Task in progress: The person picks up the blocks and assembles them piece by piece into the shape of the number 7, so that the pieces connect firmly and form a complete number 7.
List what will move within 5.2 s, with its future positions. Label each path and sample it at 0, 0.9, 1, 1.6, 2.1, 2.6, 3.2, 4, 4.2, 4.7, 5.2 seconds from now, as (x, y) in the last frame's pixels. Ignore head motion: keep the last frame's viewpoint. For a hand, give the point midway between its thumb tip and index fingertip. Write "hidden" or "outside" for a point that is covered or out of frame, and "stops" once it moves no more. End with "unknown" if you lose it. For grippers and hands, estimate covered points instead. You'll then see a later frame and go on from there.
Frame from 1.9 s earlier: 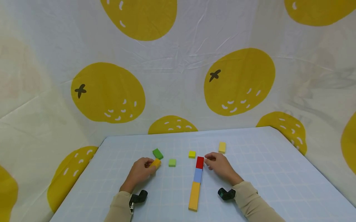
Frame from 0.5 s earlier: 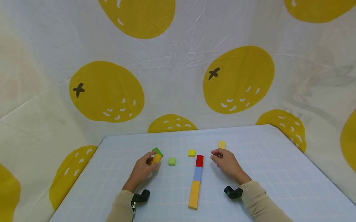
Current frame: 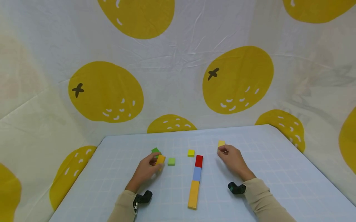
short orange-yellow block: (160, 160) (172, 157) (174, 155) (184, 151) (187, 149) (192, 148) (196, 146) (199, 147) (200, 147) stops
left hand: (160, 160) (173, 157) (175, 156) (185, 151) (189, 148) (193, 147) (196, 143) (200, 144) (201, 144) stops

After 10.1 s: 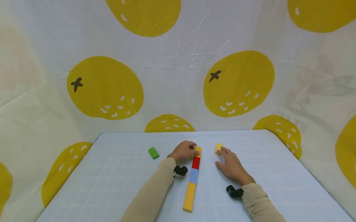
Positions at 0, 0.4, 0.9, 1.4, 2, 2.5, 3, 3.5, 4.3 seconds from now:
left hand: (198, 151) (198, 152) (196, 152) (192, 155) (188, 155) (179, 155) (170, 155) (163, 156) (163, 163)

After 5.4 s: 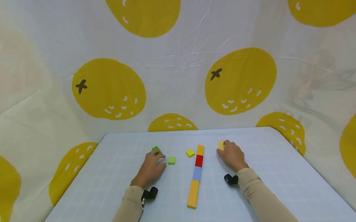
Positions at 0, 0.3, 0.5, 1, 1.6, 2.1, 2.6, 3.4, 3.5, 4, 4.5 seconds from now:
pale yellow rectangular block: (221, 146) (221, 144) (221, 144) (221, 145) (217, 142) (213, 141) (207, 140) (203, 141) stops
right hand: (222, 148) (221, 147) (222, 147) (224, 148) (220, 144) (215, 143) (209, 142) (206, 141) stops

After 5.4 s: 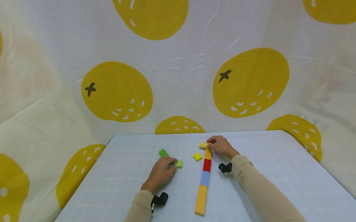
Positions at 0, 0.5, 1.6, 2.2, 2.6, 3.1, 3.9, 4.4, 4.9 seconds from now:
right hand: (207, 146) (206, 145) (207, 146) (208, 143) (212, 142) (217, 145) (222, 153) (224, 157) (222, 162)

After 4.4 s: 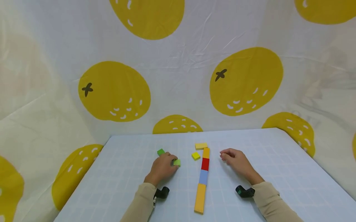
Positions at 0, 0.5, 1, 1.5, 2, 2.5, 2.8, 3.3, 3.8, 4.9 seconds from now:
light green square block: (177, 163) (177, 163) (177, 162) (176, 162) (176, 162) (180, 159) (182, 157) (185, 154) (188, 150) (192, 147)
left hand: (176, 165) (176, 165) (177, 165) (176, 165) (177, 164) (181, 161) (183, 159) (185, 156) (188, 153) (191, 149)
right hand: (222, 155) (220, 160) (211, 169) (208, 172) (207, 175) (207, 176) (206, 177) (205, 180) (204, 181) (203, 183)

